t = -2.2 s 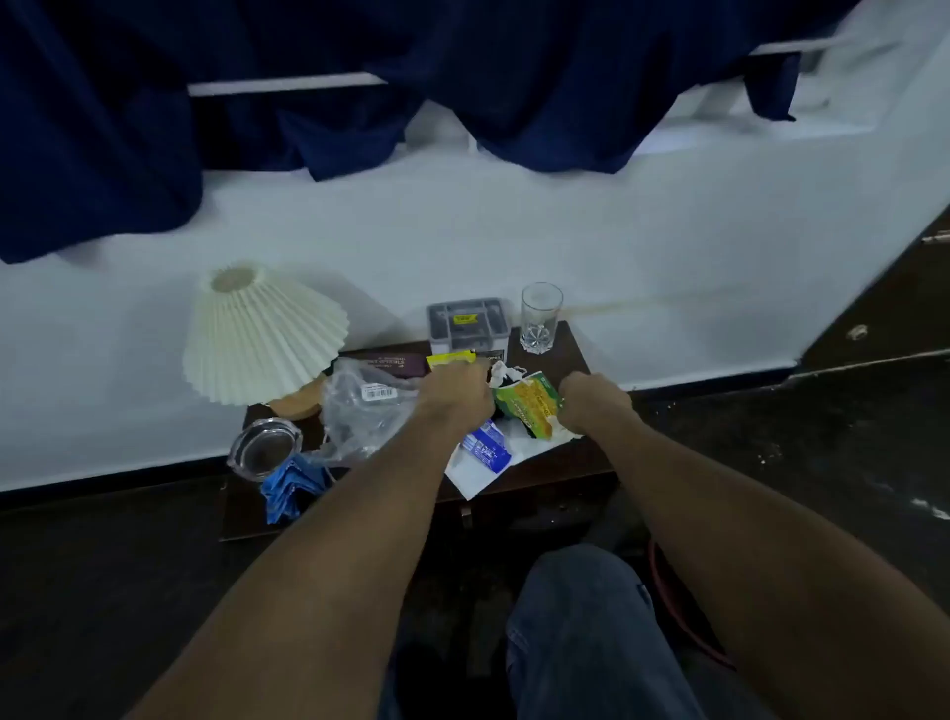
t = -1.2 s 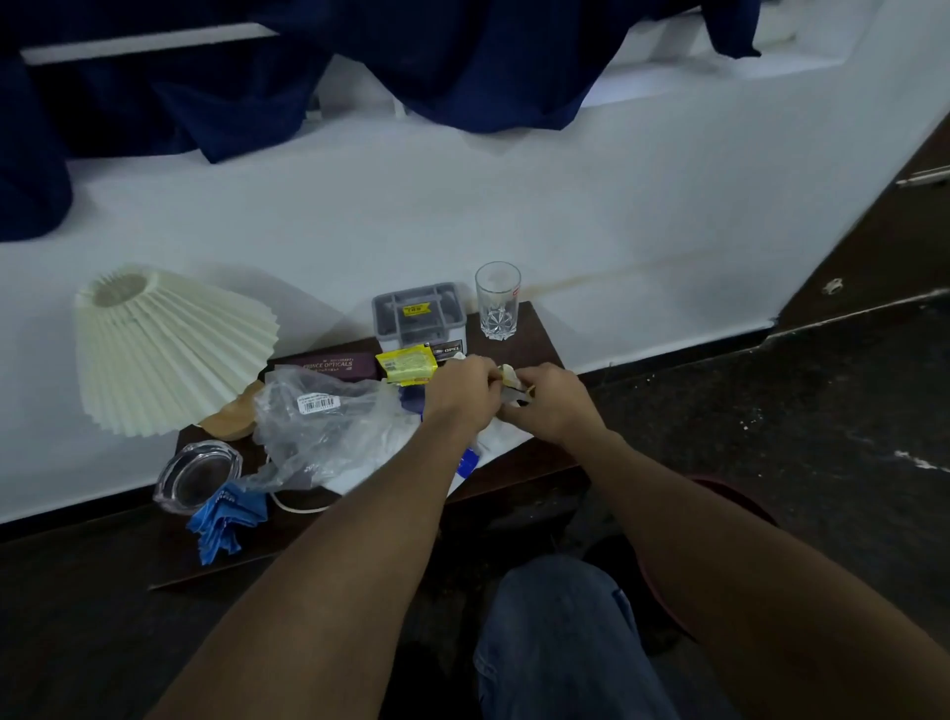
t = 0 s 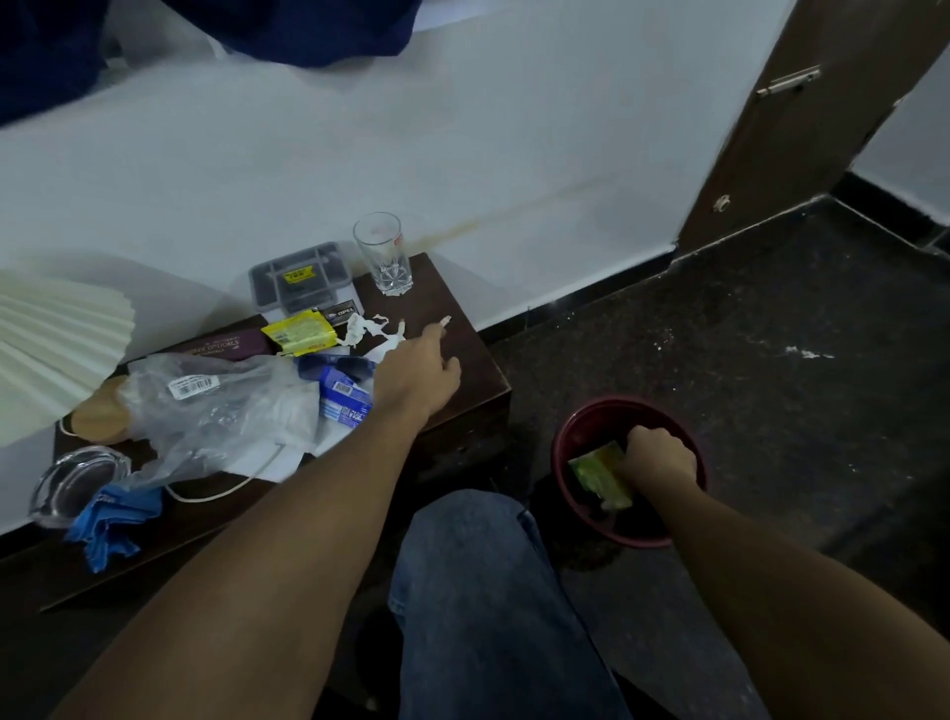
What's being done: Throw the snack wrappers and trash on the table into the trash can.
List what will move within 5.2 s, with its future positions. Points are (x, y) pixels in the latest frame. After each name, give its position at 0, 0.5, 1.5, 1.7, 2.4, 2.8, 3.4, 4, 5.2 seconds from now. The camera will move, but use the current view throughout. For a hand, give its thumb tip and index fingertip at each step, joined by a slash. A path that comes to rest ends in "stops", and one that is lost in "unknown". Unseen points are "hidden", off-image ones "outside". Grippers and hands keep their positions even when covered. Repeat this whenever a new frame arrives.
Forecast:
crumpled white paper scrap: (365, 328) (374, 326) (356, 318) (345, 322) (361, 307) (386, 310) (397, 325) (435, 297) (618, 510)
yellow wrapper: (301, 333) (301, 333) (313, 330) (317, 328) (340, 329) (353, 326) (374, 333) (406, 304) (592, 492)
left hand: (453, 352)/(441, 326) (345, 341)/(348, 329) (297, 347)/(263, 329) (306, 346)/(286, 343) (315, 340)/(298, 328) (312, 325)/(302, 337) (346, 332)/(329, 330) (377, 305)/(372, 302) (575, 369)/(559, 360)
right hand: (627, 465)/(635, 461) (407, 320)/(416, 319) (352, 323)/(359, 327) (336, 324)/(344, 333) (349, 313)/(355, 319) (377, 313)/(382, 324) (384, 323)/(390, 323) (430, 296)/(435, 304) (635, 425)/(651, 432)

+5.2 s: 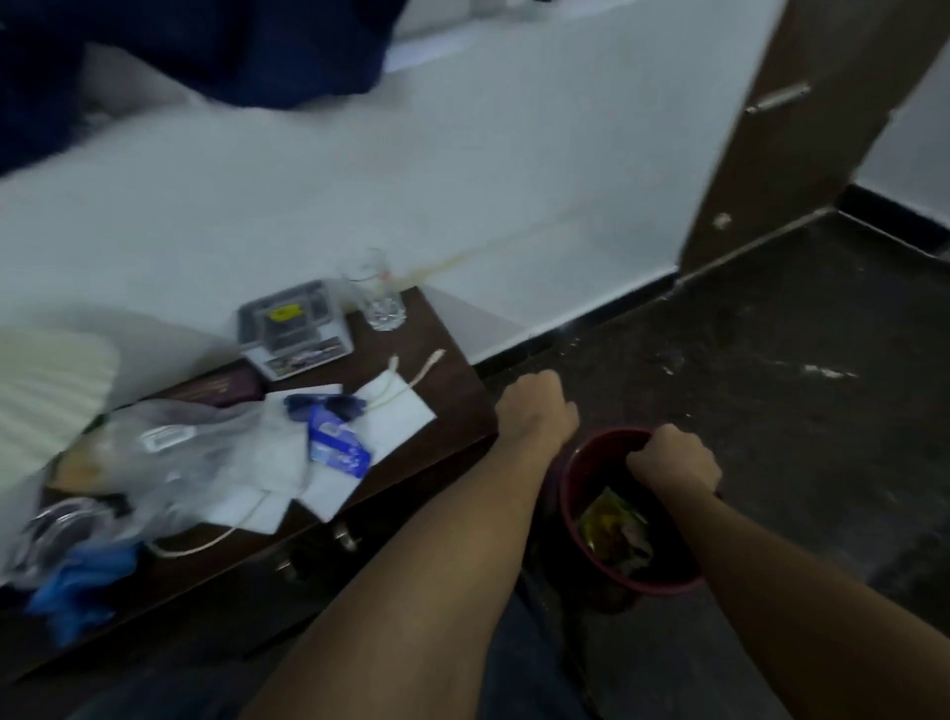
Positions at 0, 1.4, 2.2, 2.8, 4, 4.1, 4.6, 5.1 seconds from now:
dark blue and white wrapper: (337, 444) (322, 394) (489, 397) hidden hidden hidden hidden hidden
clear plastic bag with barcode: (186, 462) (186, 462) (186, 462) (186, 462) (182, 433) (188, 432) (185, 416) (196, 370)
left hand: (571, 401)/(555, 392) (318, 423)/(302, 394) (389, 417)/(395, 404) (571, 435)/(565, 424) (150, 470)/(150, 463) (163, 469)/(165, 457) (139, 448)/(151, 427) (102, 385)/(93, 366)
right hand: (640, 459)/(657, 466) (306, 400)/(323, 411) (482, 393)/(495, 393) (650, 487)/(670, 489) (187, 476)/(242, 420) (182, 482)/(215, 414) (200, 455)/(204, 435) (227, 386)/(229, 385)

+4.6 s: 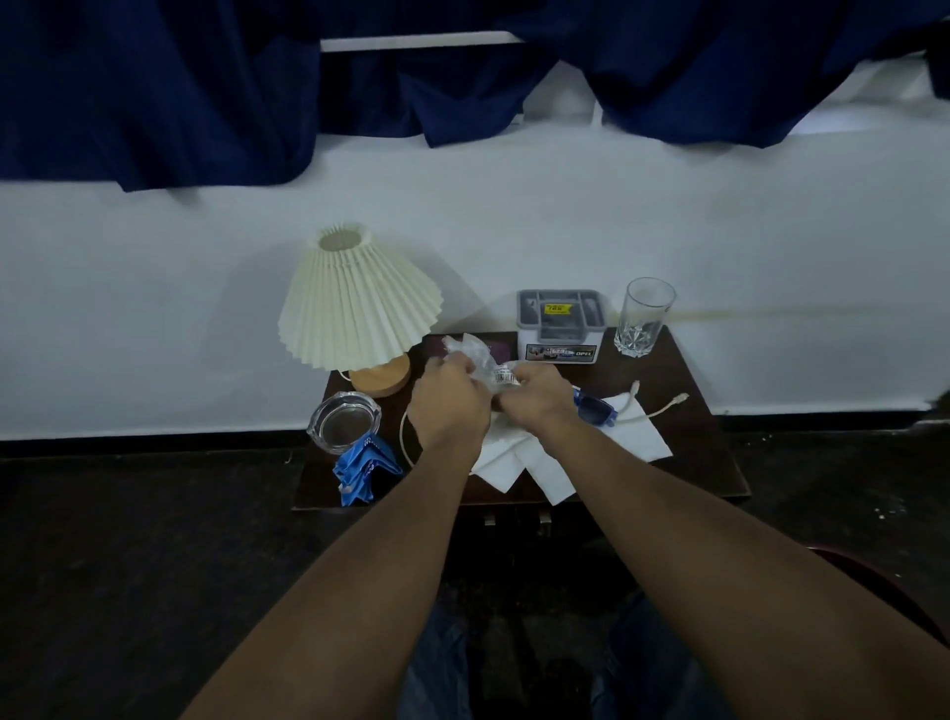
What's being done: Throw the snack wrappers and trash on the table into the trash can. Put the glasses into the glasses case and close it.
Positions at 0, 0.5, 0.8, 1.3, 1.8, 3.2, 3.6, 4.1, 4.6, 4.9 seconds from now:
clear plastic bag with barcode: (484, 367) (544, 336) (656, 353) (897, 544) (894, 660) hidden (804, 623) stops
crinkled light blue wrapper: (364, 466) (364, 466) (364, 466) (364, 466) (364, 466) (369, 467) (399, 457) (561, 383) (889, 563) (898, 660)
left hand: (464, 378)/(469, 365) (497, 323)/(485, 306) (635, 341)/(625, 310) (891, 527)/(880, 500) (874, 565)/(858, 529) (339, 454)/(329, 466) (382, 438)/(377, 455) (548, 394)/(549, 400) (769, 464)/(771, 477) (761, 462)/(762, 468)
right hand: (492, 403)/(494, 388) (563, 358)/(575, 359) (694, 375)/(702, 377) outside (914, 660)/outside (356, 465)/(397, 449) (380, 468)/(395, 448) (575, 402)/(581, 392) (922, 567)/outside (923, 605)/outside

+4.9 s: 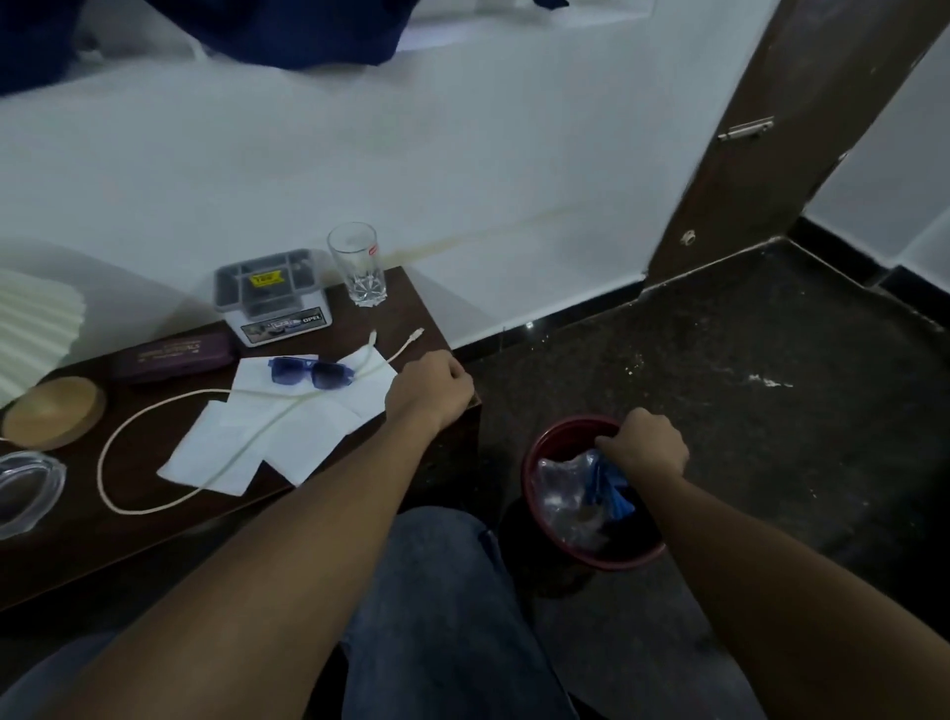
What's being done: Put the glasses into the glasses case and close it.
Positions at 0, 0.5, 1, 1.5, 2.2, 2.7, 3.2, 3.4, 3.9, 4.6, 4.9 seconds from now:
maroon glasses case: (174, 356) (174, 356) (174, 356) (156, 356) (159, 341) (158, 308) (175, 313) (197, 326) (189, 371) (205, 378) (194, 369)
blue sunglasses: (310, 373) (310, 373) (310, 373) (310, 373) (310, 373) (310, 373) (310, 373) (310, 373) (310, 373) (286, 365) (225, 274)
left hand: (459, 375)/(466, 379) (308, 366)/(320, 367) (186, 403)/(190, 396) (138, 397)/(143, 385) (135, 381)/(152, 379) (126, 330)/(161, 316) (111, 344)/(143, 322) (124, 361)/(154, 343) (115, 413)/(130, 393) (136, 415)/(149, 397) (121, 406)/(133, 386)
right hand: (605, 441)/(628, 443) (397, 356)/(404, 353) (272, 367)/(280, 369) (155, 366)/(147, 341) (150, 358)/(139, 324) (149, 334)/(154, 316) (129, 267)/(153, 288) (182, 261)/(214, 296) (300, 342)/(306, 340) (306, 358)/(309, 357) (246, 282)/(263, 285)

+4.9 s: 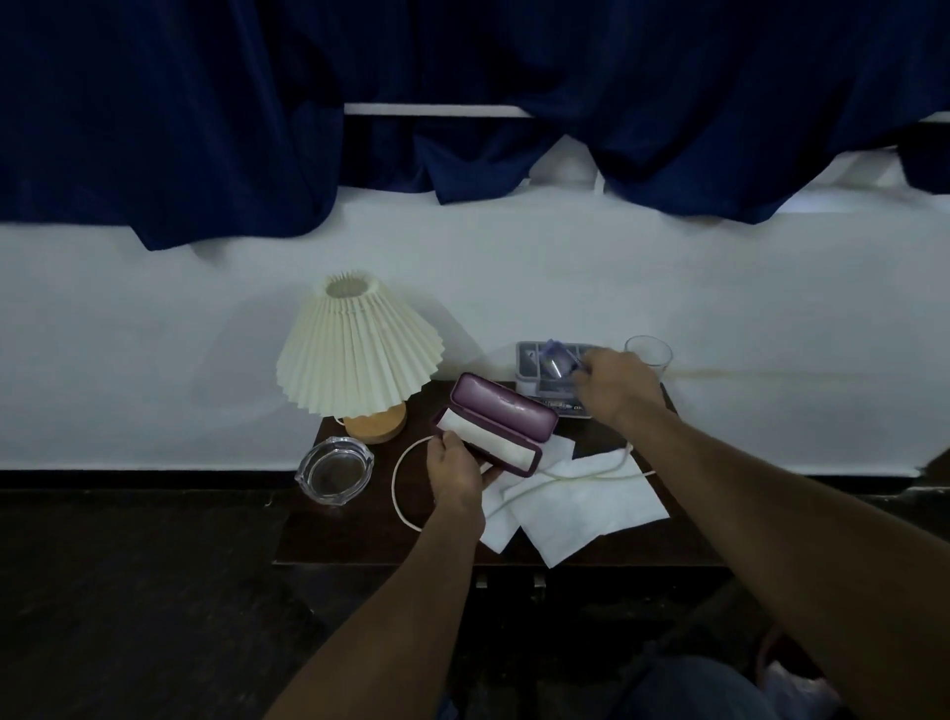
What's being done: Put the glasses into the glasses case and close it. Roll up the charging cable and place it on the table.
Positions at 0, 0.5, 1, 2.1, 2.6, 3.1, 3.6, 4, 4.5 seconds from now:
maroon glasses case: (496, 425) (498, 414) (498, 418) (490, 405) (490, 409) (476, 422) (439, 392) (439, 388) (449, 383)
blue sunglasses: (564, 361) (485, 411) (485, 427) hidden hidden hidden hidden hidden hidden
left hand: (453, 440)/(456, 424) (468, 430)/(471, 414) (473, 431)/(484, 416) (466, 413)/(480, 404) (479, 400)/(488, 405) (468, 419)/(473, 420) (427, 422)/(434, 423) (417, 422)/(422, 416) (445, 420)/(448, 415)
right hand: (580, 372)/(586, 378) (505, 407)/(511, 401) (504, 418)/(515, 405) (517, 429)/(518, 404) (514, 437)/(508, 394) (499, 445)/(506, 414) (464, 418)/(466, 389) (468, 404)/(466, 380) (472, 388)/(471, 377)

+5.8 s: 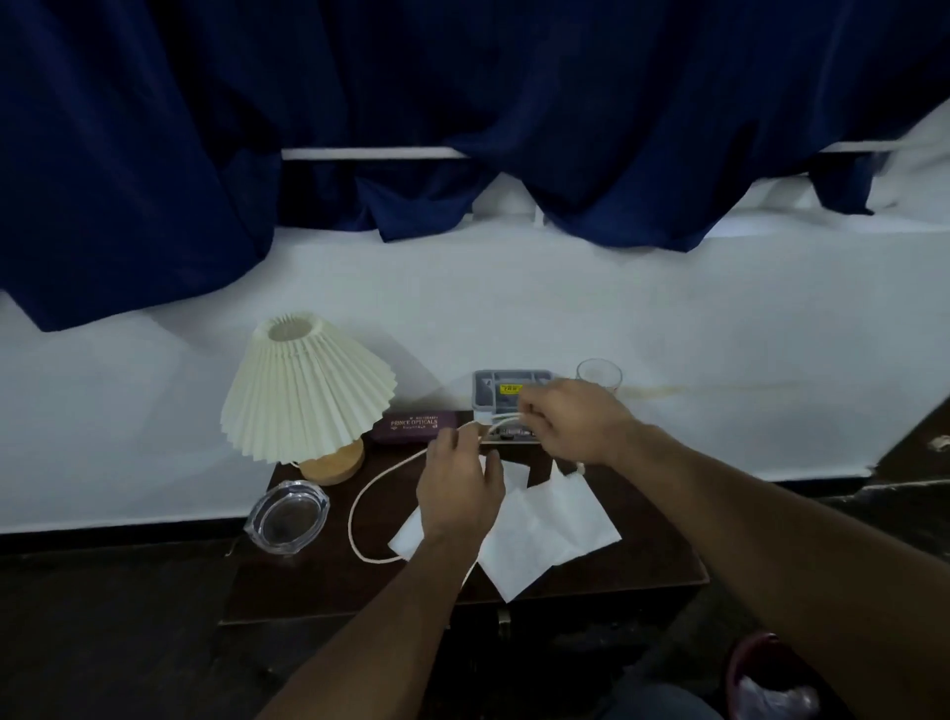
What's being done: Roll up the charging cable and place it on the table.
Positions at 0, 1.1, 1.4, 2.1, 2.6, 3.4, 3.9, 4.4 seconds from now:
white charging cable: (356, 508) (489, 473) (412, 497) (418, 490) (470, 475) (509, 442) (412, 421) (440, 365)
left hand: (491, 450)/(483, 433) (450, 431)/(452, 427) (371, 370)/(420, 401) (341, 240)/(378, 243) (401, 348)/(425, 368) (404, 329)/(418, 354) (330, 257)/(364, 273) (425, 334)/(418, 383)
right hand: (527, 413)/(531, 416) (433, 261)/(408, 259) (420, 334)/(402, 341) (446, 474)/(457, 484) (429, 382)/(422, 361) (415, 325)/(417, 330) (458, 473)/(475, 478) (406, 378)/(454, 354)

